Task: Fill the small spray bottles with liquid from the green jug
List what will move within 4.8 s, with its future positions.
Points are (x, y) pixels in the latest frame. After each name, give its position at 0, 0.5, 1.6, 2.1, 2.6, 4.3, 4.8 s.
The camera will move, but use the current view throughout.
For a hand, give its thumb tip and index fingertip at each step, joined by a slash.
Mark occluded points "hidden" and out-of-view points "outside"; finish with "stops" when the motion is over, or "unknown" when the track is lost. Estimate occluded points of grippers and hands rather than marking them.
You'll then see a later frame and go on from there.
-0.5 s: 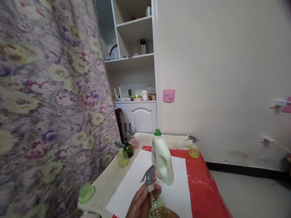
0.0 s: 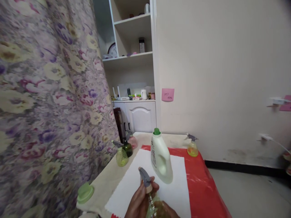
yellow-green spray bottle body: (156, 209) (152, 208) hidden hidden (146, 196) hidden (141, 191)
grey trigger spray head with tube: (145, 178) (130, 173) (133, 166) (131, 171) stops
pale green detergent jug: (161, 157) (161, 157) (161, 157) (161, 157) (161, 157) (160, 158) (172, 177)
left hand: (146, 187)/(152, 180) (140, 179)/(140, 175) (135, 168)/(134, 170) (128, 174)/(131, 174) (131, 181)/(133, 175) unknown

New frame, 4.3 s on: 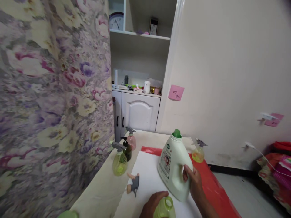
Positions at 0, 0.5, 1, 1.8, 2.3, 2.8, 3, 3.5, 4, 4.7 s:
yellow-green spray bottle body: hidden (164, 217) outside outside stops
pale green detergent jug: (175, 167) (207, 197) (212, 216) outside outside (213, 217) (213, 217) outside stops
right hand: (185, 165)/(187, 178) (219, 193)/(228, 207) outside outside outside outside outside outside outside outside

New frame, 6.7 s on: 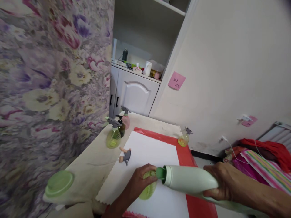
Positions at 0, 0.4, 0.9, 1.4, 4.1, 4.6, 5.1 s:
yellow-green spray bottle body: (147, 185) (147, 185) (148, 185) (148, 185) hidden hidden (167, 193)
grey trigger spray head with tube: (126, 156) (126, 156) (126, 156) (126, 156) (126, 156) (127, 156) (142, 153)
pale green detergent jug: (192, 181) (192, 181) (193, 181) (193, 180) (159, 143) stops
left hand: (157, 178)/(159, 175) (157, 178)/(159, 175) (157, 178)/(160, 175) (157, 178)/(159, 175) (147, 169)/(149, 165) (121, 162)/(126, 157) (149, 161)/(142, 153)

